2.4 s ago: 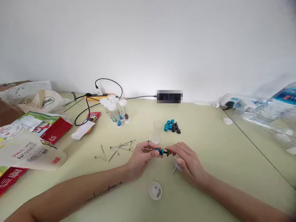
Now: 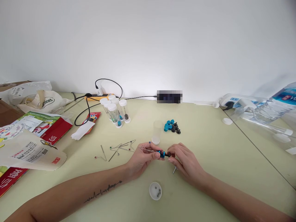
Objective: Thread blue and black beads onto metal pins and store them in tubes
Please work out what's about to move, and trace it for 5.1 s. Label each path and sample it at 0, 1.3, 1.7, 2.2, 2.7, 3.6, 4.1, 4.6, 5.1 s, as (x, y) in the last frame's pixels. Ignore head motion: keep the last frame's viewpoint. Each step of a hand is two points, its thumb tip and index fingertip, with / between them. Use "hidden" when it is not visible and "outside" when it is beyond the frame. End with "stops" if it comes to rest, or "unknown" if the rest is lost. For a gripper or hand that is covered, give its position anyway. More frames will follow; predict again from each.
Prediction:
right hand: (170, 157)/(169, 158) (170, 157)/(170, 160) (169, 156)/(168, 158) (172, 157)/(169, 161) (175, 158)/(165, 150) (176, 157)/(163, 148) stops

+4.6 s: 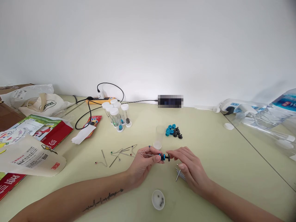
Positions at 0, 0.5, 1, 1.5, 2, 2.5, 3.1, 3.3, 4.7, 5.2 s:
left hand: (162, 157)/(160, 155) (162, 157)/(160, 155) (162, 157)/(161, 154) (162, 158)/(161, 154) (162, 157)/(161, 155) (161, 157)/(161, 154) (161, 156)/(161, 154) (161, 156)/(160, 154) (159, 155)/(158, 153) (164, 162)/(164, 158)
right hand: (181, 164)/(166, 154) (180, 163)/(166, 154) (179, 165)/(165, 155) (179, 164)/(167, 153) (180, 166)/(165, 154) (180, 165)/(166, 153) (180, 164)/(168, 161) (181, 167)/(167, 156) (181, 172)/(168, 145) (170, 165)/(166, 160)

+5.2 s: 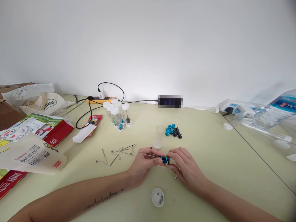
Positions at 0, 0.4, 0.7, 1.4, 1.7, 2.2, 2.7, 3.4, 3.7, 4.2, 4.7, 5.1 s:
blue and black bead assembly on a metal pin: (164, 160) (165, 163) (163, 167) (162, 169) (164, 123) (155, 130) (151, 133) (145, 137) (133, 128) (134, 131) (141, 153) (143, 156)
clear plastic tube with white base: (159, 137) (159, 137) (159, 137) (159, 137) (159, 137) (154, 134) (151, 138) (145, 129) (133, 119) (135, 123) (145, 145) (148, 147)
white tube cap: (227, 126) (227, 126) (227, 126) (227, 126) (227, 126) (227, 126) (227, 126) (221, 128) (218, 128) (214, 129) (180, 121) (163, 152)
left hand: (164, 161)/(163, 157) (164, 161)/(165, 160) (167, 163)/(168, 169) (165, 163)/(169, 182) (155, 133)/(151, 120) (161, 135)/(164, 125) (158, 139)/(166, 122) (150, 122)/(150, 116) (137, 110)/(138, 105) (139, 113)/(139, 107) (157, 133)/(162, 127) (161, 147)/(161, 136)
right hand: (170, 164)/(166, 159) (167, 169)/(166, 169) (190, 150)/(187, 152) (169, 164)/(162, 172) (191, 121)/(180, 121) (186, 133)/(171, 131) (175, 145)/(162, 134) (205, 108)/(203, 104) (218, 121)/(223, 119) (209, 130)/(209, 126) (184, 125)/(178, 121) (164, 153)/(164, 152)

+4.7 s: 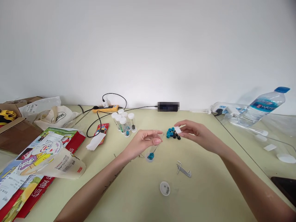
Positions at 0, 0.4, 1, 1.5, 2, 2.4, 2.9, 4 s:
white tube cap: (178, 130) (167, 153) (166, 158) (166, 158) (166, 158) (166, 157) (172, 139) (167, 145)
small silver hex key: (179, 168) (179, 168) (181, 169) (180, 135) (172, 138) hidden hidden hidden
left hand: (162, 140)/(165, 134) (166, 150)/(165, 142) (162, 147)/(159, 138) (167, 156)/(165, 147) (169, 156)/(165, 147) (162, 142)/(166, 142) (165, 146)/(162, 145) (167, 150)/(164, 148)
right hand: (181, 132)/(176, 128) (167, 153)/(167, 153) (184, 158)/(183, 161) (188, 135)/(184, 135) (179, 141)/(173, 139) (171, 159)/(169, 160) (176, 142)/(170, 134) (172, 149)/(163, 139)

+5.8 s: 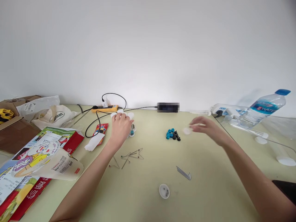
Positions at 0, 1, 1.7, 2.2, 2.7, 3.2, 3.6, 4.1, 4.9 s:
clear plastic tube with white base: (193, 126) (166, 139) (166, 139) (166, 139) (166, 139) (153, 144) (150, 148) stops
white tube cap: (260, 140) hidden hidden (174, 154) (167, 160) stops
blue metal bead: hidden hidden hidden hidden hidden hidden (165, 142) (158, 169) (158, 169)
white lid holding small screws: (164, 191) (164, 191) (164, 191) (164, 191) (164, 191) (164, 191) (164, 191) (164, 191) (169, 198)
left hand: (132, 121)/(129, 121) (132, 122)/(130, 121) (132, 123)/(129, 121) (132, 124)/(129, 122) (164, 144)/(161, 129) (156, 151)/(156, 148) (151, 156)/(146, 143) (166, 199)/(166, 184) (168, 201)/(168, 194)
right hand: (193, 125)/(193, 124) (230, 130)/(238, 134) unknown

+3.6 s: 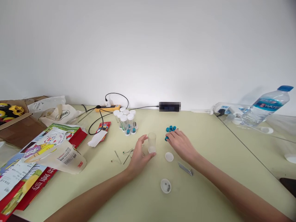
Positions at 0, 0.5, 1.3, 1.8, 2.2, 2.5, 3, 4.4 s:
blue metal bead: (167, 139) (160, 165) stops
white lid holding small screws: (166, 186) (166, 186) (171, 193) (170, 193) (168, 190) (168, 191) (167, 190) (168, 196)
small silver hex key: hidden hidden (180, 168) (180, 168) (180, 170) (179, 168) hidden (166, 191)
left hand: (153, 151)/(148, 138) (168, 193)/(168, 178) (171, 196)/(170, 189) (168, 186)/(165, 187) (172, 198)/(168, 184) (172, 196)/(168, 187) (168, 192)/(167, 187) (166, 196)/(171, 189)
right hand: (169, 139)/(168, 141) (179, 162)/(179, 166) (183, 168)/(189, 174) (183, 168)/(191, 175) (183, 172)/(187, 177) (190, 173)/(190, 182) (182, 182)/(177, 183) (183, 192)/(171, 195)

